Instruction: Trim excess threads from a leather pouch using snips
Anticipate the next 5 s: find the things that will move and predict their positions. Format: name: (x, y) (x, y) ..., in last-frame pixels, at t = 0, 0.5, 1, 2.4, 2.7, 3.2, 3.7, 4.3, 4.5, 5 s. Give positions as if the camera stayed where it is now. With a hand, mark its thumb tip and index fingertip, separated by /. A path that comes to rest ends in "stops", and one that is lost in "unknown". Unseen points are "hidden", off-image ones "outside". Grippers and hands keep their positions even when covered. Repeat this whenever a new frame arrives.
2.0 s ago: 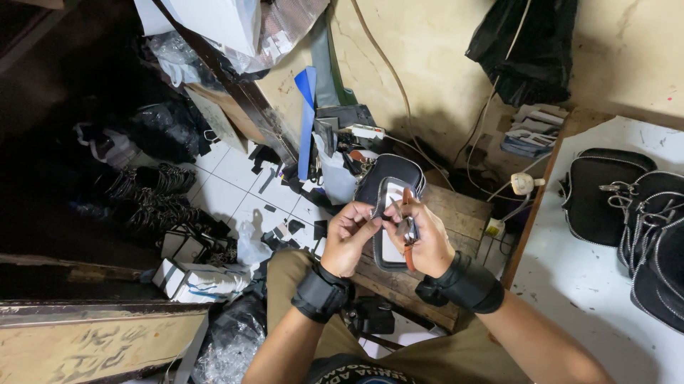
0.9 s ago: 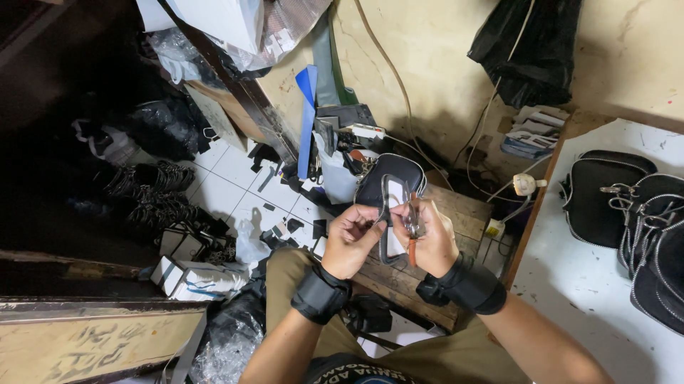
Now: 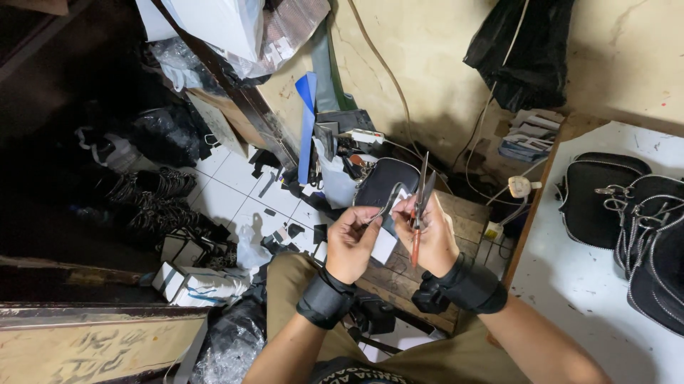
right hand: (396, 216)/(410, 209) (389, 220)/(395, 215) (395, 213)/(406, 213) (392, 214)/(400, 210) (393, 214)/(400, 211) (390, 217)/(400, 210) (393, 215)/(405, 209) (397, 213)/(405, 208) (389, 219)/(400, 211) (400, 211)/(409, 209)

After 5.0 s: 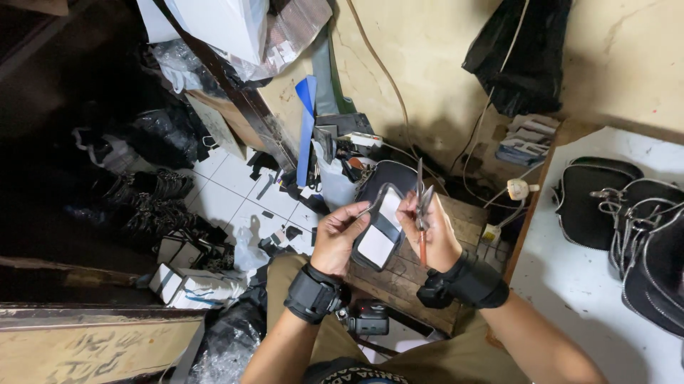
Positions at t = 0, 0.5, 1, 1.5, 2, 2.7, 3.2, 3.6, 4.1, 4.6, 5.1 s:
orange-handled metal scissors: (421, 218) (411, 220) (389, 218) (396, 218) (401, 218) (400, 217) (402, 219) stops
black pouch panel with white lining: (381, 226) (373, 219) (363, 216) (366, 219) (370, 218) (372, 217) (372, 215) (373, 215) (372, 213) (369, 220) (374, 214)
right hand: (398, 212)/(408, 210) (390, 216)/(403, 209) (371, 210)/(382, 205) (380, 215)/(386, 210) (384, 216)/(390, 207) (377, 216)/(387, 211) (376, 220)/(387, 209) (380, 218)/(389, 217) (376, 218)/(391, 212) (378, 222)/(387, 221) (377, 219)/(390, 214)

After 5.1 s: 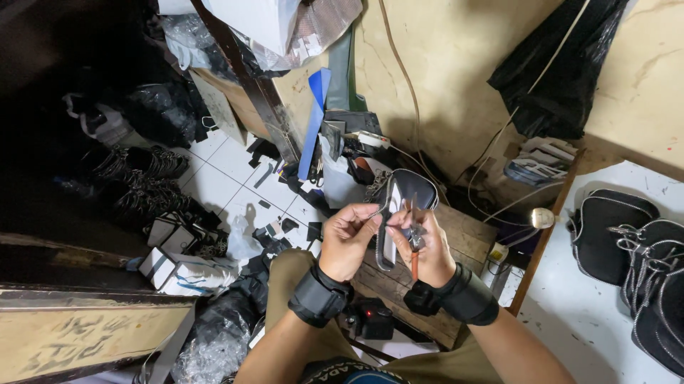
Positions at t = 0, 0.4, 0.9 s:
orange-handled metal scissors: (414, 237) (409, 240) (443, 198)
black pouch panel with white lining: (387, 224) (376, 214) (394, 229)
left hand: (379, 218)/(377, 206) (365, 203)/(357, 186) (381, 214)/(379, 204)
right hand: (388, 229)/(403, 225) (381, 243)/(404, 227) (416, 204)/(429, 192)

